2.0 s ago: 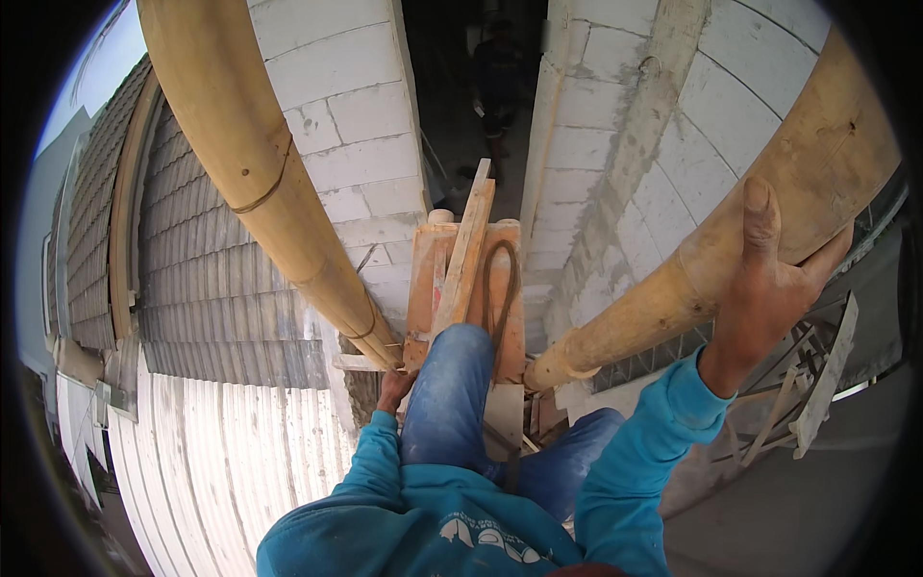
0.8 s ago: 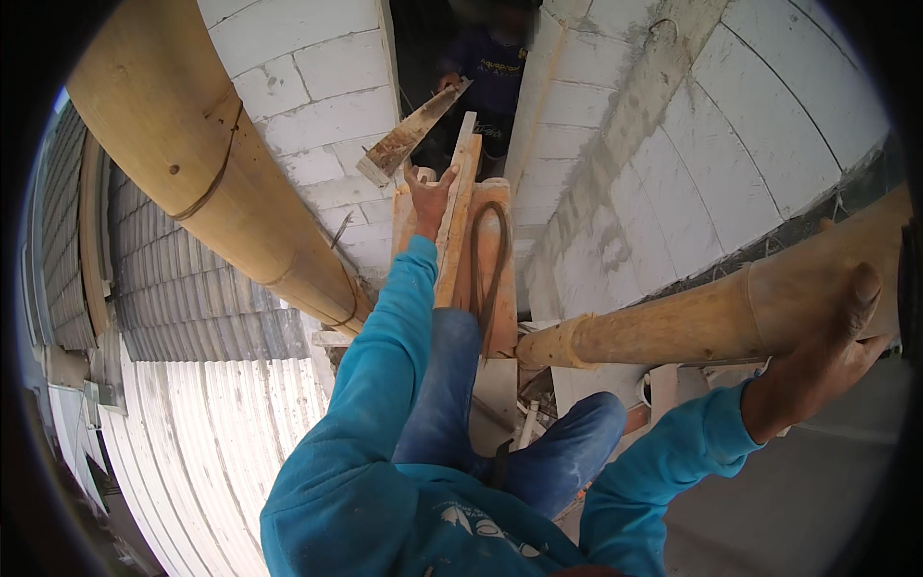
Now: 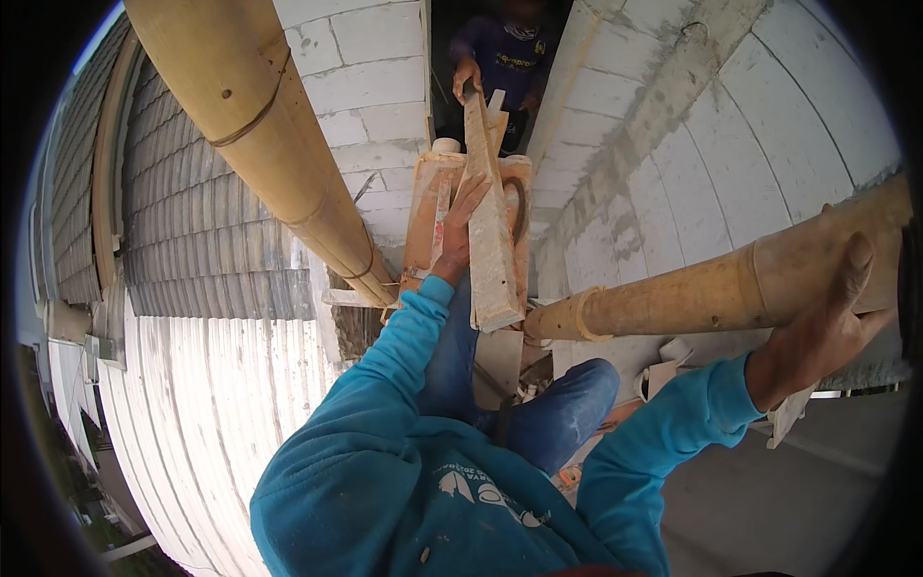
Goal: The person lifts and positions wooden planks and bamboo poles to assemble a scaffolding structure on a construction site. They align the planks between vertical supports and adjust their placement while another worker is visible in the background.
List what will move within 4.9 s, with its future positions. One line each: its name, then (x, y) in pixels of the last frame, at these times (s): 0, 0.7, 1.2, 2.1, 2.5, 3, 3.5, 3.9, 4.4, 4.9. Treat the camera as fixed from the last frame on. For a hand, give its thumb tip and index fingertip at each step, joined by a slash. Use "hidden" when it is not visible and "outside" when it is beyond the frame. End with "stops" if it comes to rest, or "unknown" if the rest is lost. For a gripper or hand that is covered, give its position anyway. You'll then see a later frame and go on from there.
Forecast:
long weathered wooden plank with dark stain: (487, 209) (502, 213) (516, 215) (380, 25) (237, 62) (224, 108) (280, 177) (329, 196) (317, 210) (335, 227)
left hand: (501, 222)/(490, 183) (529, 254)/(531, 218) (528, 233)/(545, 213) outside unknown
right hand: (853, 229)/(881, 250) (861, 237)/(879, 257) (862, 237)/(886, 273) (837, 212)/(881, 240) (825, 210)/(879, 223) unknown

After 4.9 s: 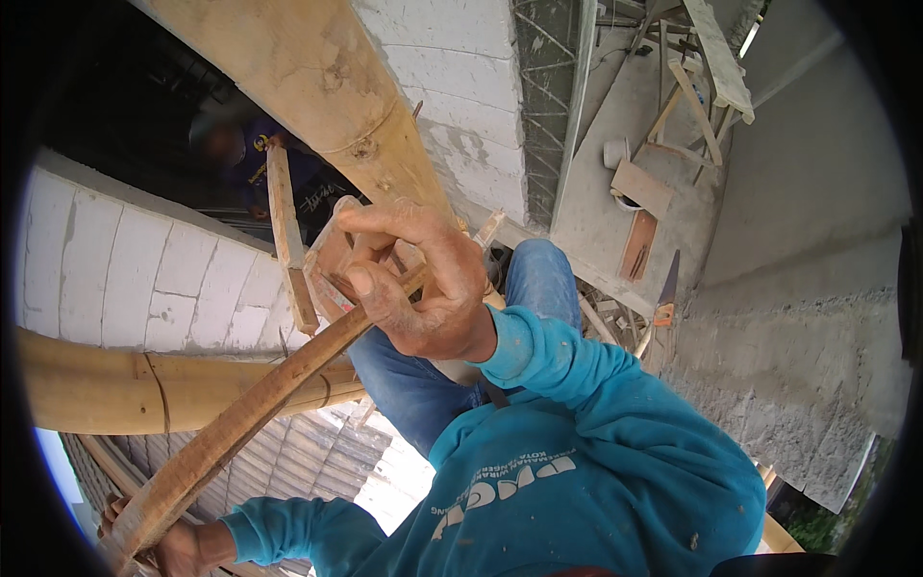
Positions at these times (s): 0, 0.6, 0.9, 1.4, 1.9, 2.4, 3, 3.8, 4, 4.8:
long weathered wooden plank with dark stain: (267, 397) (305, 392) (293, 353) (295, 326) (235, 453) (231, 492) (199, 498) (190, 488) (191, 479) (185, 494)
left hand: (127, 556)/(105, 525) (147, 515)/(129, 510) (153, 472)/(141, 453) (154, 476)/(151, 460) (190, 568)/(167, 542) outside/(164, 554) (180, 538)/(143, 511) (166, 527)/(129, 498) (164, 527)/(125, 494) (175, 529)/(133, 498)
right hand: (344, 285)/(350, 216) (379, 305)/(363, 319) (345, 294)/(333, 303) (311, 292)/(324, 289) (478, 218)/(500, 141) (385, 214)/(448, 133) (390, 214)/(441, 141) (393, 215)/(441, 142) (394, 215)/(444, 143) (395, 218)/(442, 150)

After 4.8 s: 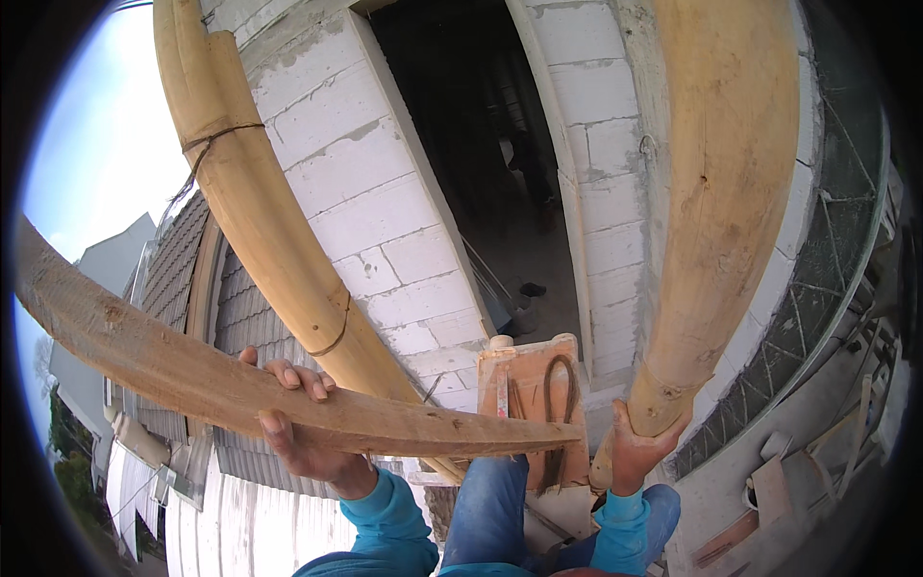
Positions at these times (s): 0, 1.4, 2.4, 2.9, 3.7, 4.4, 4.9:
long weathered wooden plank with dark stain: (303, 411) (337, 435) (341, 434) (342, 434) (349, 409) (351, 342) (322, 357)
left hand: (267, 416)/(252, 354) (253, 450)/(231, 371) (255, 449)/(231, 367) (253, 448)/(231, 366) (251, 410)/(248, 335) (262, 335)/(300, 262) (161, 302)/(195, 256)

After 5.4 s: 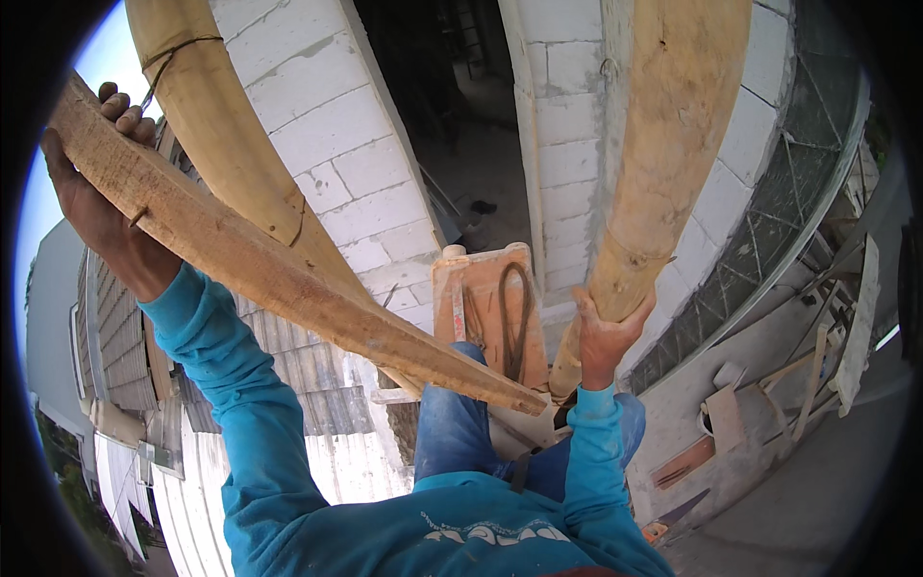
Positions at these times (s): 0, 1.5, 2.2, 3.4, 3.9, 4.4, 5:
long weathered wooden plank with dark stain: (281, 284) (320, 56) outside (491, 23) hidden hidden (240, 20)
right hand: (572, 290)/(642, 270) (666, 318)/(736, 301) (734, 305)/(795, 271) (724, 314)/(797, 273) (581, 367)/(675, 314) (604, 293)/(692, 273) (599, 346)/(648, 316)

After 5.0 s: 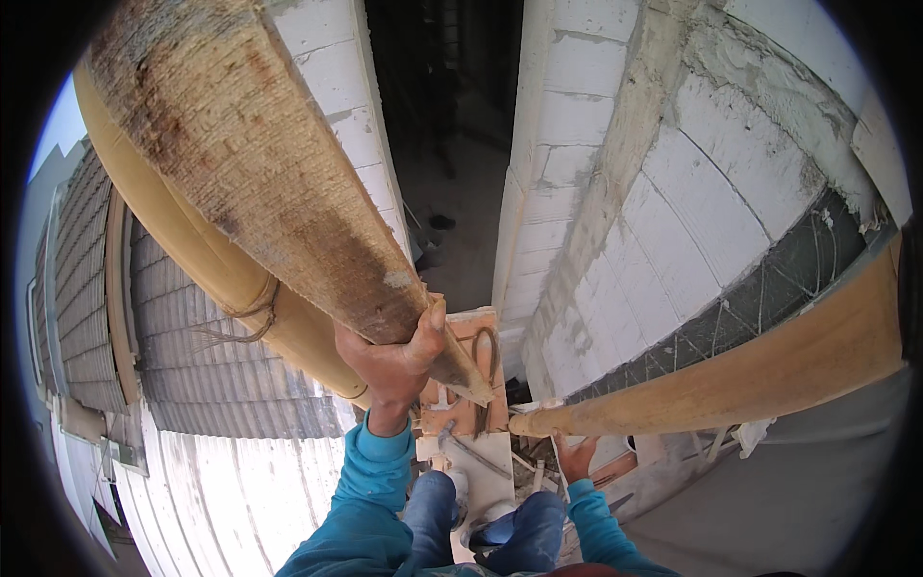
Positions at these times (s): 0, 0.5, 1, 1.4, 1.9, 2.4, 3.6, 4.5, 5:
long weathered wooden plank with dark stain: (361, 281) (250, 290) (362, 270) (267, 176) (253, 2) (401, 77) hidden hidden hidden
left hand: (438, 305)/(381, 273) (317, 288)/(269, 259) (246, 98)/(224, 138) (194, 28)/(193, 85) unknown
right hand: (554, 434)/(587, 417) (559, 478)/(597, 457) (683, 489)/(687, 483) (613, 500)/(621, 492) (695, 434)/(695, 421) (804, 360)/(791, 340) unknown

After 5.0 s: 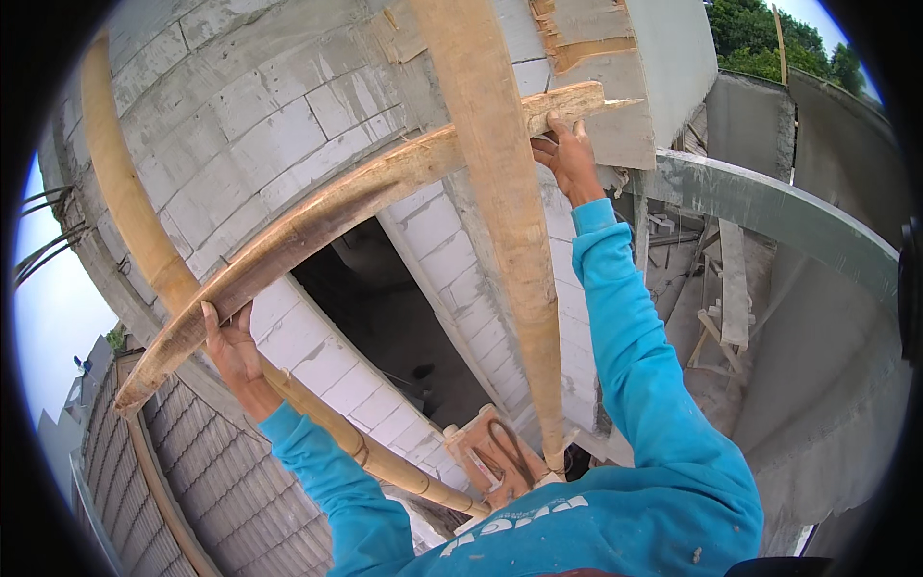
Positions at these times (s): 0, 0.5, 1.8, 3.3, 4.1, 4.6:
long weathered wooden plank with dark stain: (346, 202) (327, 225) (348, 329) (473, 447) (525, 438) (557, 477)
left hand: (202, 308)/(204, 290) (196, 311)/(199, 290) (199, 345)/(182, 325) (500, 479)/(498, 463) (468, 405)/(458, 383) (535, 290)/(455, 249)
right hand: (547, 116)/(570, 114) (573, 128)/(582, 120) (572, 415)/(588, 410) (461, 460)/(474, 392) (523, 469)/(544, 420) (552, 484)/(561, 458)

